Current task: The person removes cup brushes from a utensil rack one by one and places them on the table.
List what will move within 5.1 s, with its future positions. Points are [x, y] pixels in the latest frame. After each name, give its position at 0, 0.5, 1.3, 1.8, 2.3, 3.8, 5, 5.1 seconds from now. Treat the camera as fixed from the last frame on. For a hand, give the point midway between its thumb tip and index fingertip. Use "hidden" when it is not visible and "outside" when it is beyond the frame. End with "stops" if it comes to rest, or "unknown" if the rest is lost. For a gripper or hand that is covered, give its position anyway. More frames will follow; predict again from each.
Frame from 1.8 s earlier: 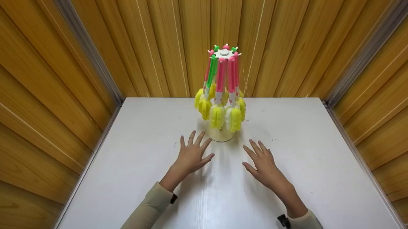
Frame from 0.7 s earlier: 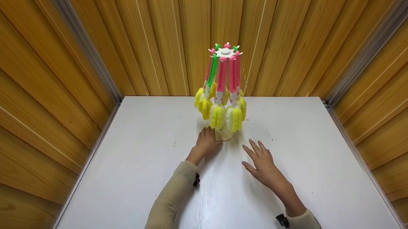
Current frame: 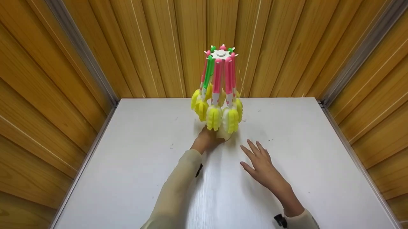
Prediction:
pink-handled yellow sponge cup brush: [229, 97] [229, 97] [229, 97] [229, 97] [229, 98] [230, 97] [241, 105] [243, 107]
right hand: [245, 157] [244, 150] [246, 122] [238, 105] [233, 99] [232, 98] [243, 106] [245, 108]

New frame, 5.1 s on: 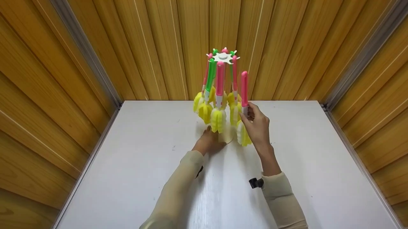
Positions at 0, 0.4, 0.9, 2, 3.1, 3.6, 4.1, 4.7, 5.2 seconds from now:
pink-handled yellow sponge cup brush: [245, 110] [252, 120] [253, 130] [257, 129] [252, 127] [248, 126] [248, 128] [246, 132] [247, 134]
right hand: [246, 110] [254, 121] [255, 131] [259, 133] [258, 129] [255, 126] [254, 127] [253, 131] [252, 133]

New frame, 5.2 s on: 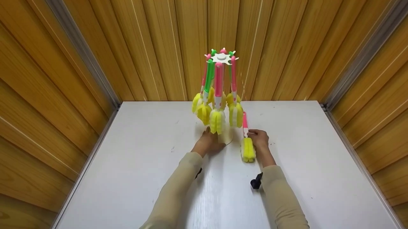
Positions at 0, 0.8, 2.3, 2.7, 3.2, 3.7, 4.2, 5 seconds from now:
right hand: [252, 133] [252, 135] [253, 111] [246, 102] [239, 97] stops

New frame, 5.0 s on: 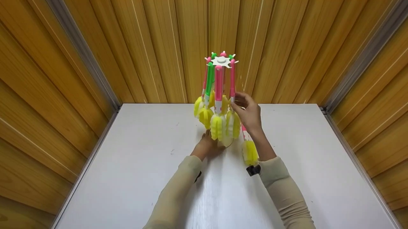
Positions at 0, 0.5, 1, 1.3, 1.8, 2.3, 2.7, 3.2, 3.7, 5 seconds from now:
pink-handled yellow sponge cup brush: [232, 100] [232, 100] [234, 98] [236, 98] [239, 98] [241, 100] [239, 102] [239, 103] [241, 104] [254, 111]
right hand: [236, 100] [237, 99] [238, 98] [240, 97] [243, 98] [244, 101] [241, 103] [241, 105] [244, 106] [257, 111]

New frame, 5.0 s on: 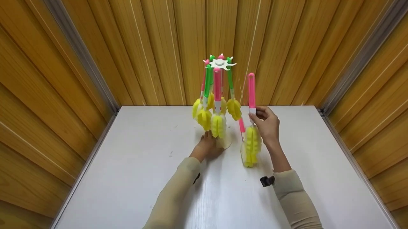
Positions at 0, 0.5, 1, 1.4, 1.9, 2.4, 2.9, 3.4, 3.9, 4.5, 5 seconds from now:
pink-handled yellow sponge cup brush: [252, 113] [255, 117] [256, 120] [259, 121] [262, 123] [262, 128] [261, 132] [261, 134] [262, 134] [256, 134] [256, 136]
right hand: [255, 112] [258, 115] [259, 117] [263, 120] [266, 122] [267, 125] [266, 130] [266, 132] [267, 131] [261, 131] [261, 132]

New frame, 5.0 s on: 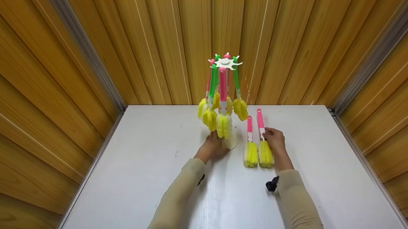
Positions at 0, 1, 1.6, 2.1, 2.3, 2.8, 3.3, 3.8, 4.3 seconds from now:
right hand: [268, 133] [266, 136] [265, 136] [266, 136] [265, 137] [265, 136] [265, 137] [264, 124] [250, 105]

